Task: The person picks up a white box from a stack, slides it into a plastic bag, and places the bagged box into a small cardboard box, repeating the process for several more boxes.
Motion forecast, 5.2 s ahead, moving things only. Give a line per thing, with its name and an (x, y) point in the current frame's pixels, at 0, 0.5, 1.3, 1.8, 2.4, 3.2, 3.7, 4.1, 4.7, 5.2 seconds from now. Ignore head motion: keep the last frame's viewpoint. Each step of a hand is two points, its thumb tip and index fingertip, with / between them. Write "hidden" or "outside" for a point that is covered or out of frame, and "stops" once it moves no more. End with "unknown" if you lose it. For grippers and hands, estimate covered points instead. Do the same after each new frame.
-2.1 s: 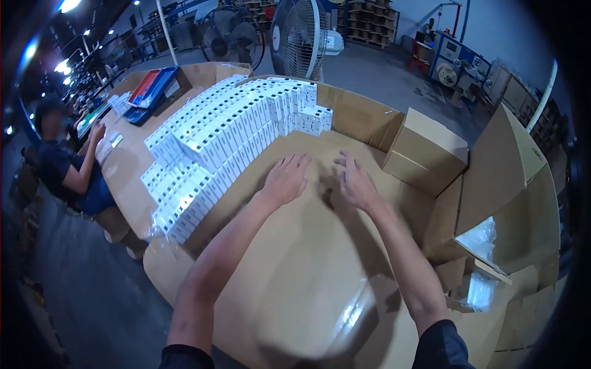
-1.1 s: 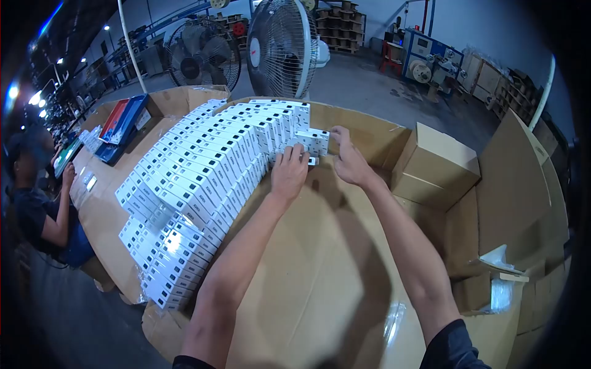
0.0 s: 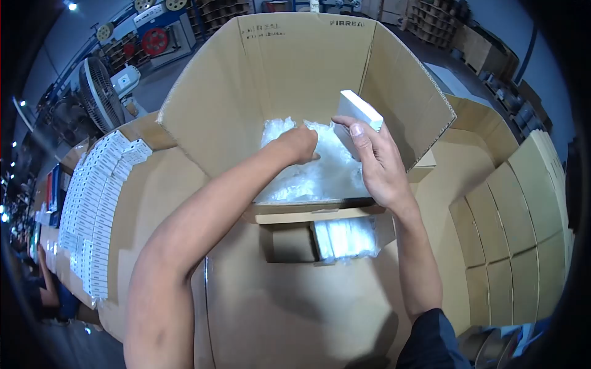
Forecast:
white product box: (358, 120) (380, 126) (226, 363) outside outside outside outside outside outside outside
clear plastic bag: (312, 148) (316, 147) (231, 337) (237, 340) (259, 358) (251, 345) (246, 347) (249, 352) (246, 345) (246, 338)
left hand: (312, 160)/(304, 150) (321, 126)/(315, 130) (217, 333)/(221, 327) (215, 348)/(213, 347) (247, 360)/(235, 359) (237, 352)/(233, 335) (251, 354)/(235, 332) (255, 360)/(239, 341) (255, 351)/(232, 333) (247, 341)/(228, 319)
right hand: (358, 126)/(341, 123) (341, 152)/(350, 134) (243, 341)/(251, 332) (252, 354)/(259, 344) (268, 357)/(275, 350) (269, 351)/(273, 346) (285, 348)/(287, 342) (291, 368)/outside (275, 353)/(255, 363) (242, 347)/(230, 337)

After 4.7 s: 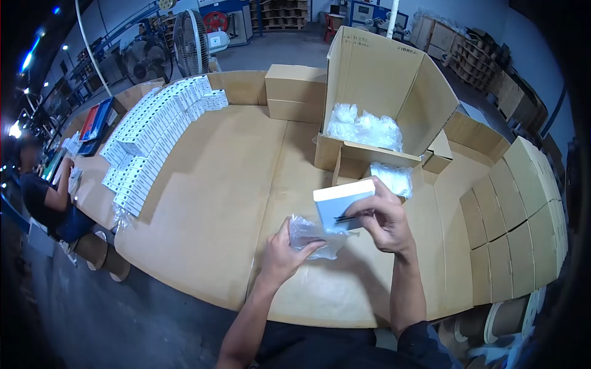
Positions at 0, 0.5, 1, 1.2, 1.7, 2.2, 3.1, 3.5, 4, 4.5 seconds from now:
white product box: (344, 207) (318, 207) (313, 217) (310, 209) (316, 211) (321, 227) (321, 228) (324, 233) (336, 229) (369, 167)
clear plastic bag: (316, 238) (313, 236) (312, 241) (310, 231) (316, 220) (321, 224) (321, 225) (324, 231) (336, 232) (369, 167)
left hand: (324, 243)/(307, 225) (316, 236)/(301, 218) (296, 223)/(306, 222) (291, 218)/(302, 214) (286, 215)/(295, 198) (293, 213)/(305, 200) (299, 217)/(307, 218) (303, 221)/(306, 214) (320, 234)/(320, 219) (328, 209)/(339, 181)
right hand: (360, 217)/(350, 214) (322, 227)/(321, 208) (330, 226)/(321, 207) (327, 223)/(335, 208) (340, 217)/(341, 214) (344, 212)/(343, 212) (331, 238)/(328, 222) (335, 241)/(335, 226) (350, 236)/(352, 227) (377, 188)/(379, 185)

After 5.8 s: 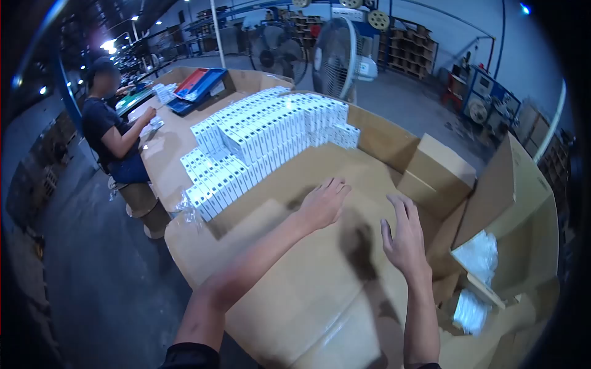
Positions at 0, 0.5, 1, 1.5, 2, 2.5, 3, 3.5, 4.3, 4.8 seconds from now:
white product box: (343, 137) (343, 137) (343, 137) (347, 134) (345, 135) (349, 166) (518, 259) (526, 250) (536, 254) (460, 337)
clear plastic bag: hidden hidden hidden hidden hidden hidden hidden (476, 270) (507, 253) (447, 339)
left hand: (340, 207)/(348, 187) (337, 154)/(344, 142) (338, 150)/(345, 138) (343, 141)/(345, 132) (340, 144)/(344, 136) (344, 183)/(349, 175) (486, 273)/(485, 266) (486, 276)/(488, 264) (510, 243)/(503, 246) (444, 327)/(445, 329)
right hand: (387, 223)/(392, 197) (361, 141)/(363, 117) (358, 139)/(360, 118) (353, 137)/(358, 122) (355, 135)/(357, 125) (368, 167)/(364, 157) (514, 280)/(511, 271) (527, 263)/(526, 250) (524, 262)/(535, 248) (453, 349)/(446, 347)

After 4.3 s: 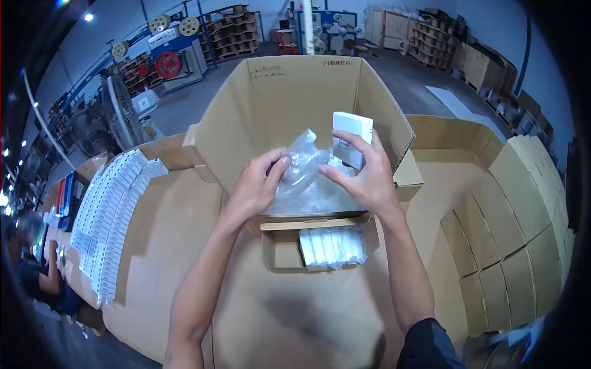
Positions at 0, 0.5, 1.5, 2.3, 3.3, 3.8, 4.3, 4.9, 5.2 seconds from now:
white product box: (352, 139) (301, 289) (279, 327) (282, 342) (275, 340) (235, 344) (261, 319) (263, 329) (259, 338)
clear plastic bag: (300, 171) (257, 305) (245, 348) (251, 355) (266, 346) (258, 345) (262, 341) (259, 342) (253, 341)
left hand: (288, 161)/(288, 168) (218, 300)/(235, 298) (237, 343)/(207, 319) (227, 329)/(235, 326) (269, 358)/(255, 339) (264, 355)/(250, 333) (239, 334)/(253, 325) (229, 335)/(245, 318) (225, 336)/(238, 315)
right hand: (326, 165)/(337, 137) (287, 310)/(289, 307) (269, 347)/(271, 341) (275, 356)/(278, 353) (285, 352)/(271, 357) (249, 354)/(235, 346) (272, 337)/(266, 315) (284, 328)/(278, 324) (280, 337)/(274, 326)

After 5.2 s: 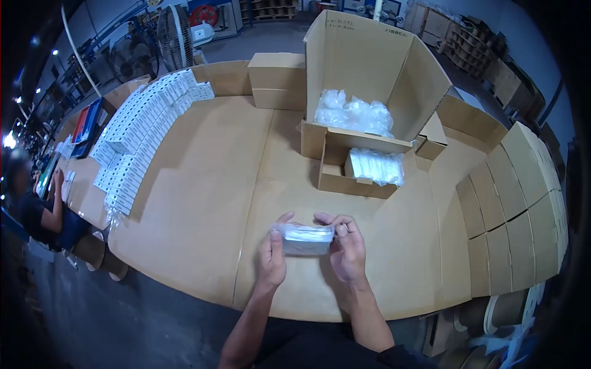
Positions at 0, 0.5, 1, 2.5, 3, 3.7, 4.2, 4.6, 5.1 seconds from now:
white product box: (307, 240) (311, 240) (306, 239) (354, 161) stops
clear plastic bag: (305, 238) (307, 240) (302, 237) (353, 159) stops
left hand: (275, 232)/(287, 216) (300, 238)/(301, 227) (290, 231)/(297, 231) (314, 205)/(317, 171) (315, 202)/(324, 172) (279, 213)/(277, 179) (199, 142)/(196, 121) (206, 111)/(208, 98) (204, 97)/(205, 82)
right hand: (339, 226)/(331, 219) (320, 242)/(319, 233) (319, 252)/(316, 240) (366, 182)/(371, 178) (353, 170)/(357, 166) (344, 181)/(351, 168) (239, 133)/(235, 114) (221, 86)/(222, 71) (221, 79)/(221, 64)

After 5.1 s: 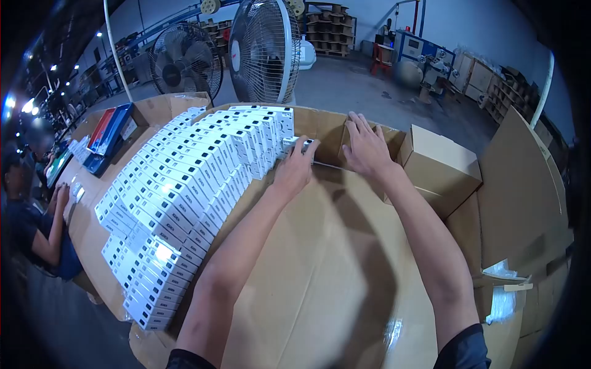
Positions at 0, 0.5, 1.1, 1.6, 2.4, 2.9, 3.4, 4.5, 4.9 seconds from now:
white product box: (297, 149) (301, 154) (326, 195) (494, 310) (539, 222) (541, 237) (504, 340) (483, 362) (475, 365)
clear plastic bag: hidden hidden hidden hidden (472, 236) (534, 251) outside outside outside
left hand: (306, 163)/(315, 141) (299, 155)/(307, 145) (321, 219)/(325, 209) (469, 345)/(476, 333) (472, 238)/(467, 236) (533, 246)/(533, 241) outside outside (484, 367)/(480, 367)
right hand: (348, 147)/(350, 120) (354, 142)/(353, 120) (370, 200)/(370, 170) (504, 322)/(498, 323) (542, 239)/(539, 232) (537, 266)/(540, 237) (506, 355)/(493, 362) outside outside

